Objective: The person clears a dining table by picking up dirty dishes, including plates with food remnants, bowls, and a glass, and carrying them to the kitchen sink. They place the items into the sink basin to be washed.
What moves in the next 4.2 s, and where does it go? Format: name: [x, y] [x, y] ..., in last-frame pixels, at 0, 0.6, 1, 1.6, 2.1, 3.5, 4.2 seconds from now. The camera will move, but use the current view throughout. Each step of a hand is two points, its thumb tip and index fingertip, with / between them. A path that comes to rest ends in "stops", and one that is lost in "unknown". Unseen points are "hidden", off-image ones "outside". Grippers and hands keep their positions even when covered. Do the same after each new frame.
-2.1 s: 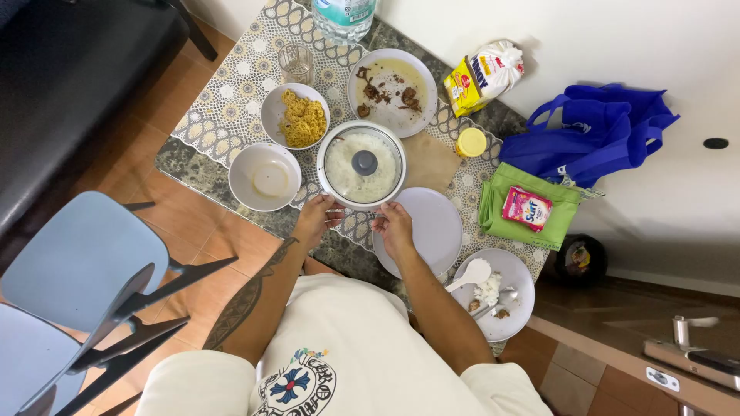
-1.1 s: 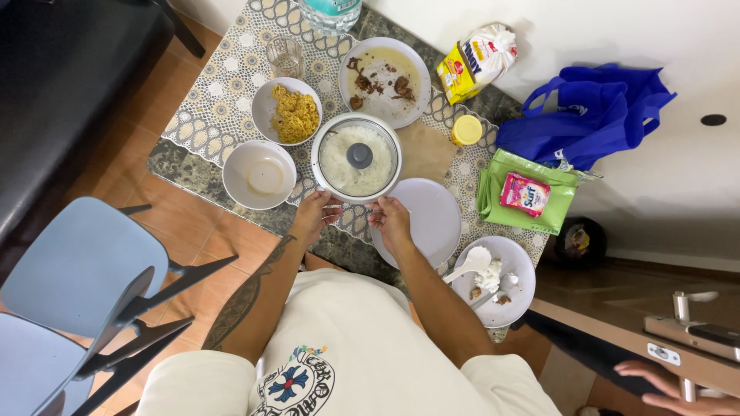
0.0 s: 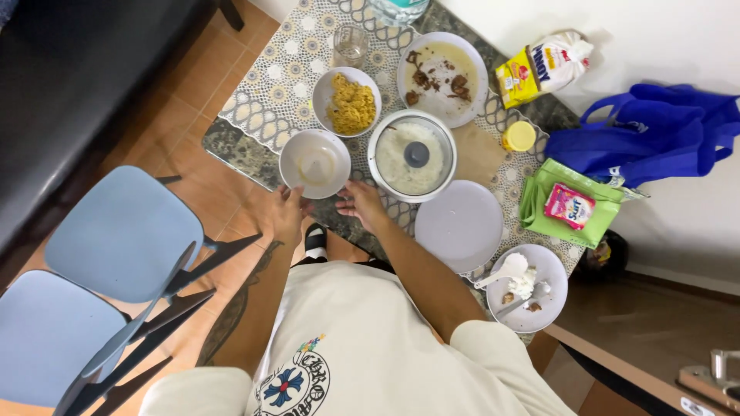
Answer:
empty lavender bowl: [314, 164] [306, 159] [312, 174] [404, 245] [461, 239] [469, 246] [469, 246]
lavender plate with rice scraps: [527, 288] [527, 288] [527, 288] [527, 288] [527, 288] [525, 301] [532, 359]
white rice paddle: [509, 268] [509, 268] [509, 268] [509, 268] [509, 268] [509, 268] [496, 327]
metal spoon: [530, 297] [530, 297] [530, 297] [530, 297] [530, 297] [530, 297] [520, 355]
left hand: [299, 187]/[295, 182] [287, 182]/[285, 170] [291, 195]/[294, 183] [374, 246]/[380, 236] [437, 246]/[438, 237] [463, 300]/[463, 300] [528, 333]/[521, 338]
right hand: [347, 183]/[343, 184] [333, 179]/[327, 179] [342, 192]/[334, 199] [449, 279]/[427, 275] [459, 277]/[454, 278] [521, 349]/[519, 344] outside/[520, 410]

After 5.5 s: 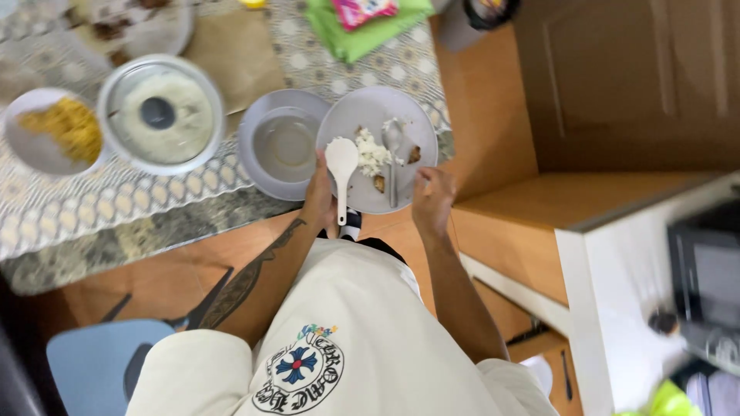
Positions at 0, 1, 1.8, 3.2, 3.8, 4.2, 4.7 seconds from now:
lavender plate with rice scraps: [377, 149] [535, 244] [587, 345] outside outside outside outside
white rice paddle: [341, 166] [484, 228] [541, 306] outside outside outside outside
metal spoon: [393, 150] [510, 246] [559, 332] outside outside outside outside
left hand: [317, 152]/[343, 153] [497, 208]/[503, 229] [575, 304]/[565, 315] outside outside outside outside
right hand: [422, 176]/[425, 169] [517, 279]/[527, 274] [582, 375]/[589, 373] outside outside outside outside

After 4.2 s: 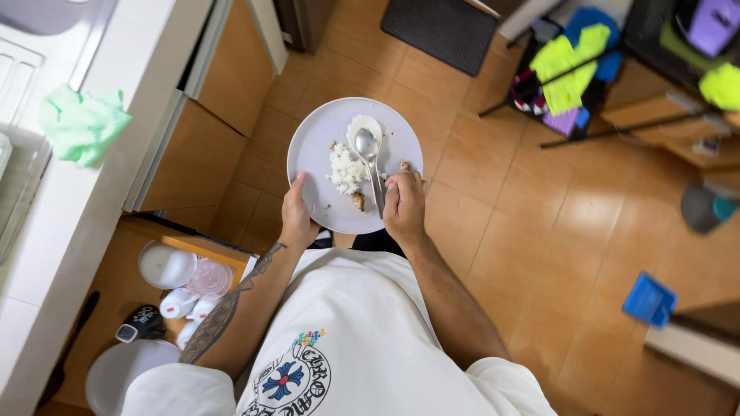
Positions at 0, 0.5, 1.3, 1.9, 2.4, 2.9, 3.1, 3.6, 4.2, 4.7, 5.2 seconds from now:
lavender plate with rice scraps: [355, 165] [327, 66] [262, 122] [262, 128] [262, 95] [253, 84] [247, 85] [243, 78] [223, 71] [216, 78] [208, 80]
white rice paddle: [364, 135] [319, 35] [238, 108] [237, 120] [238, 82] [232, 70] [219, 63] [230, 61] [237, 76] [221, 64] [207, 65]
metal spoon: [369, 155] [333, 50] [256, 108] [256, 116] [256, 81] [247, 69] [230, 63] [237, 58] [240, 69] hidden hidden
wooden cabinet door: [234, 64] [234, 64] [234, 64] [256, 52] [290, 33] [281, 24] stops
left hand: [301, 173]/[319, 173] [289, 104]/[300, 109] [251, 165]/[256, 157] [261, 169]/[264, 163] [258, 135]/[261, 131] [251, 120]/[258, 117] [245, 121]/[255, 116] [236, 113]/[250, 109] [222, 101]/[231, 89] [217, 104]/[223, 95] [208, 93]/[209, 90]
right hand: [393, 185]/[389, 186] [374, 7]/[375, 27] [204, 28]/[209, 43] [242, 36]/[239, 40] outside/[295, 2] [268, 49]/[261, 40] [266, 71]/[258, 59] [260, 58]/[253, 52] [253, 59]/[244, 60] [238, 50]/[229, 54] [227, 58]/[217, 56]

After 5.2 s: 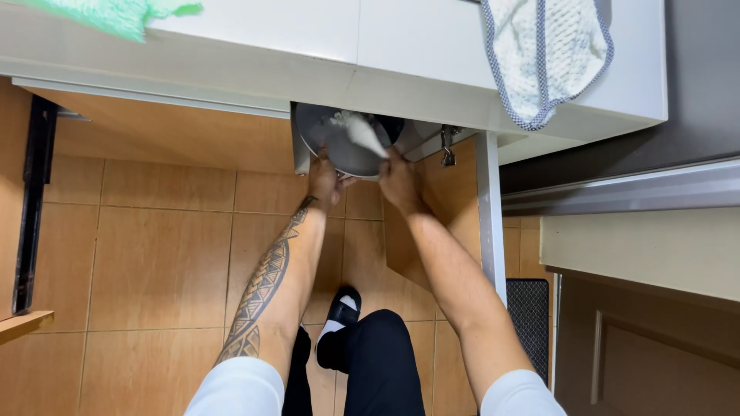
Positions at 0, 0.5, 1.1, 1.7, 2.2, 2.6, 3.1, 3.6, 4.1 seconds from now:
lavender plate with rice scraps: [345, 139] [345, 138] [342, 138] [343, 138] [345, 139] [362, 175] [349, 307] [446, 94] outside
white rice paddle: [364, 135] [379, 124] [380, 116] [375, 121] [370, 124] [372, 168] [314, 305] [353, 57] outside
metal spoon: hidden hidden hidden hidden hidden [375, 171] [344, 329] [408, 112] outside
left hand: [324, 145]/[332, 141] [327, 144]/[325, 135] [328, 138]/[326, 129] [331, 142]/[326, 129] [329, 138]/[325, 127] [332, 197]/[344, 198] outside/[276, 371] unknown
right hand: [384, 161]/[383, 146] [391, 148]/[387, 132] [386, 143]/[386, 133] [373, 142]/[374, 121] [379, 141]/[383, 136] [389, 198]/[388, 178] outside outside/[738, 139] outside

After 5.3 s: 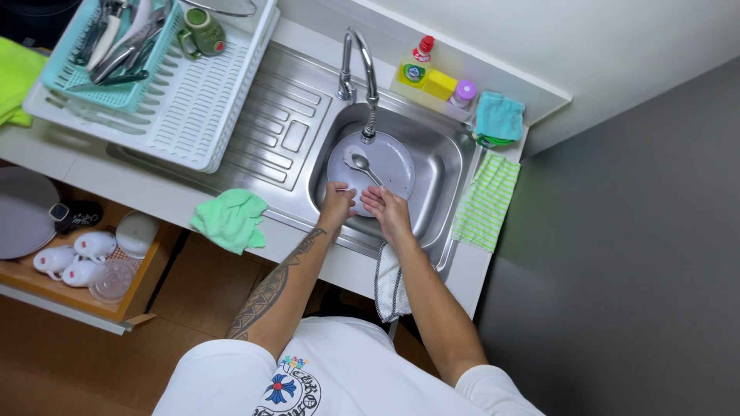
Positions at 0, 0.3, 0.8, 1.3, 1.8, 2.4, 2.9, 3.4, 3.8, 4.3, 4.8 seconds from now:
left hand: [354, 190]/[347, 186] [310, 209]/[310, 207] [131, 413]/outside outside outside outside outside outside outside outside outside
right hand: [384, 186]/[370, 188] [319, 211]/[305, 208] [179, 340]/[180, 344] [100, 399]/[108, 406] outside outside outside outside outside outside outside

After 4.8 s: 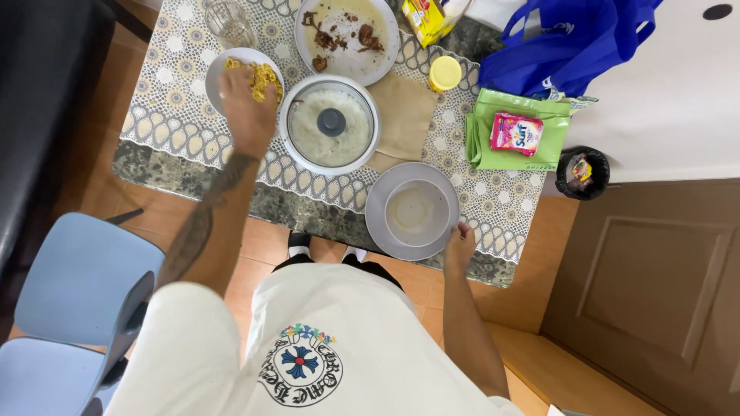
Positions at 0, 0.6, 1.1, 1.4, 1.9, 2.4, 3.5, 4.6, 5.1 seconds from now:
empty lavender bowl: [416, 213] [416, 213] [416, 213] [416, 213] [410, 205] [422, 207] [423, 205] [429, 199] [429, 199]
clear drinking glass: [229, 23] [230, 17] [226, 18] [283, 2] [391, 170] [403, 196] [378, 207] stops
left hand: [271, 85]/[250, 72] [250, 34]/[200, 3] [247, 31]/outside [296, 26]/outside [397, 186]/[389, 143] [410, 208]/[396, 167] [390, 200]/[367, 182] [275, 133]/[287, 136] [280, 135]/[292, 133]
right hand: [457, 226]/[459, 223] [446, 229]/[450, 221] [444, 223]/[449, 218] [458, 208]/[463, 202] [444, 212]/[443, 207] [449, 220]/[446, 216] [449, 215]/[448, 211] [376, 126]/[369, 125] [382, 123]/[379, 125]

